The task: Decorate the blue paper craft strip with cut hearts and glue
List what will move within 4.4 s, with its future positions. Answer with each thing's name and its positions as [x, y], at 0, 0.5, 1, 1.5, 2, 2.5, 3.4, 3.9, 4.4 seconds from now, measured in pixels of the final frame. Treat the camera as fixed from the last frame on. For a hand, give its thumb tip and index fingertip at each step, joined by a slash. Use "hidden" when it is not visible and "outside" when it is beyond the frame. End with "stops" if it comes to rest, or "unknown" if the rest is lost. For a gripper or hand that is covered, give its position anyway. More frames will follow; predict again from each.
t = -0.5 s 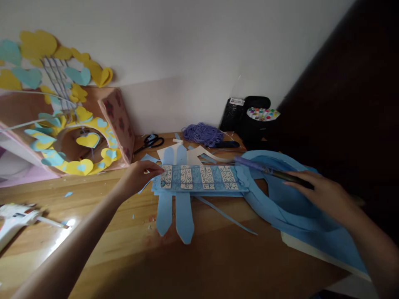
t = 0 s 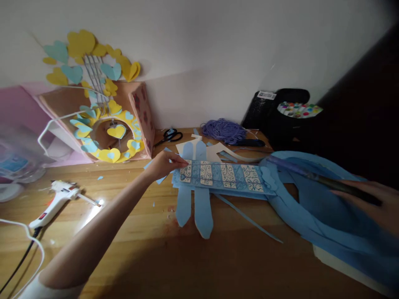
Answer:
dark stick wound with purple yarn: [316, 181] [318, 185] [320, 189] [318, 188] [365, 204] stops
strand of purple yarn: [224, 163] [224, 164] [221, 165] [221, 165] [223, 165] [223, 167] [230, 165] [244, 169] [235, 165]
left hand: [187, 165]/[187, 165] [188, 166]/[187, 168] [186, 165]/[183, 163] [187, 166]/[181, 163] [187, 166]/[181, 163] [187, 166]/[181, 163] [201, 162]/[198, 158] [271, 176]/[268, 177] [265, 175]/[266, 179]

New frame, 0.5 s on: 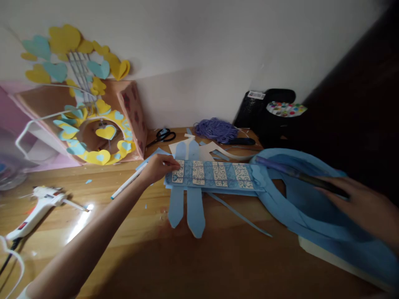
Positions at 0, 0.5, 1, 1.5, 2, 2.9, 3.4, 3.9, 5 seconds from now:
black scissors: [162, 137] [162, 137] [162, 137] [162, 137] [162, 137] [162, 137] [162, 137] [162, 137] [160, 123]
dark stick wound with purple yarn: [302, 180] [304, 184] [301, 183] [341, 196] stops
strand of purple yarn: [215, 164] [213, 164] [213, 164] [214, 164] [214, 166] [221, 164] [235, 167] [226, 163] hidden
left hand: [180, 167]/[179, 168] [178, 166]/[175, 164] [179, 166]/[173, 163] [179, 167]/[174, 163] [179, 167]/[174, 164] [193, 162]/[190, 158] [260, 173]/[257, 175] [254, 172]/[256, 176] [264, 175]/[261, 172]

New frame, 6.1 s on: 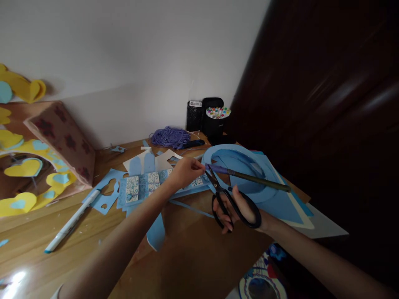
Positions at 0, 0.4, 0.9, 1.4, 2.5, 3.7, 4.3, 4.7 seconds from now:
black scissors: [226, 198] [221, 192] [221, 192] [219, 191] [220, 189] [217, 145] [170, 141] [182, 138]
dark stick wound with purple yarn: [248, 178] [248, 178] [248, 178] [248, 178] [248, 178] [212, 134] [175, 147] [176, 142]
strand of purple yarn: [198, 172] [197, 172] [197, 170] [197, 168] [196, 168] [112, 149] outside [144, 175]
left hand: [203, 171]/[205, 173] [202, 171]/[204, 174] [201, 168]/[202, 172] [201, 168]/[202, 172] [200, 169]/[199, 174] [96, 112]/[107, 110] outside [140, 166]/[145, 168]
right hand: [233, 183]/[213, 210] [224, 180]/[215, 203] [231, 178]/[215, 202] [230, 180]/[215, 202] [232, 177]/[214, 202] [213, 143]/[217, 140] [167, 138]/[168, 134] [178, 134]/[179, 131]

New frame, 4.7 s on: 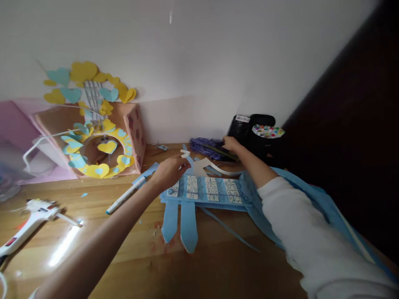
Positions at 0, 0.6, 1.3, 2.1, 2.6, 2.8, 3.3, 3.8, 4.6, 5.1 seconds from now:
dark stick wound with purple yarn: [215, 150] [210, 163] stops
strand of purple yarn: [189, 174] [230, 178] [240, 182] [239, 185] [239, 185] [239, 185] [238, 184] [233, 182] [130, 215] [103, 244]
left hand: [188, 165]/[190, 167] [230, 178]/[229, 183] [238, 182]/[237, 186] [231, 183]/[233, 185] [230, 185]/[232, 188] [230, 185]/[232, 187] [230, 185]/[231, 187] [227, 183]/[226, 180] [105, 205]/[106, 213] [95, 223]/[99, 224]
right hand: [219, 144]/[221, 141] [233, 181]/[230, 178] [243, 184]/[242, 183] [248, 186]/[246, 189] [250, 186]/[247, 189] [249, 188]/[247, 190] [247, 187]/[245, 190] [249, 186]/[247, 189] [260, 247]/[247, 240] unknown

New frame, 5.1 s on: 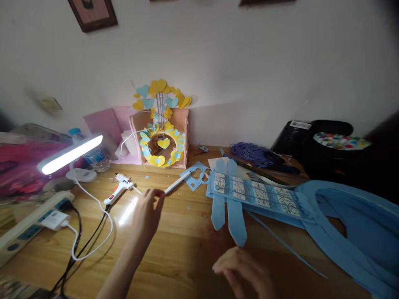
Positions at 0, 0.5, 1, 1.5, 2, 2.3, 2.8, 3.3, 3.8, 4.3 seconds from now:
strand of purple yarn: [170, 212] [253, 179] [255, 183] stops
left hand: [164, 195]/[165, 197] [223, 173]/[220, 171] [221, 173]/[219, 175] [218, 173]/[217, 175] [214, 171]/[213, 174] [217, 173]/[216, 176] stops

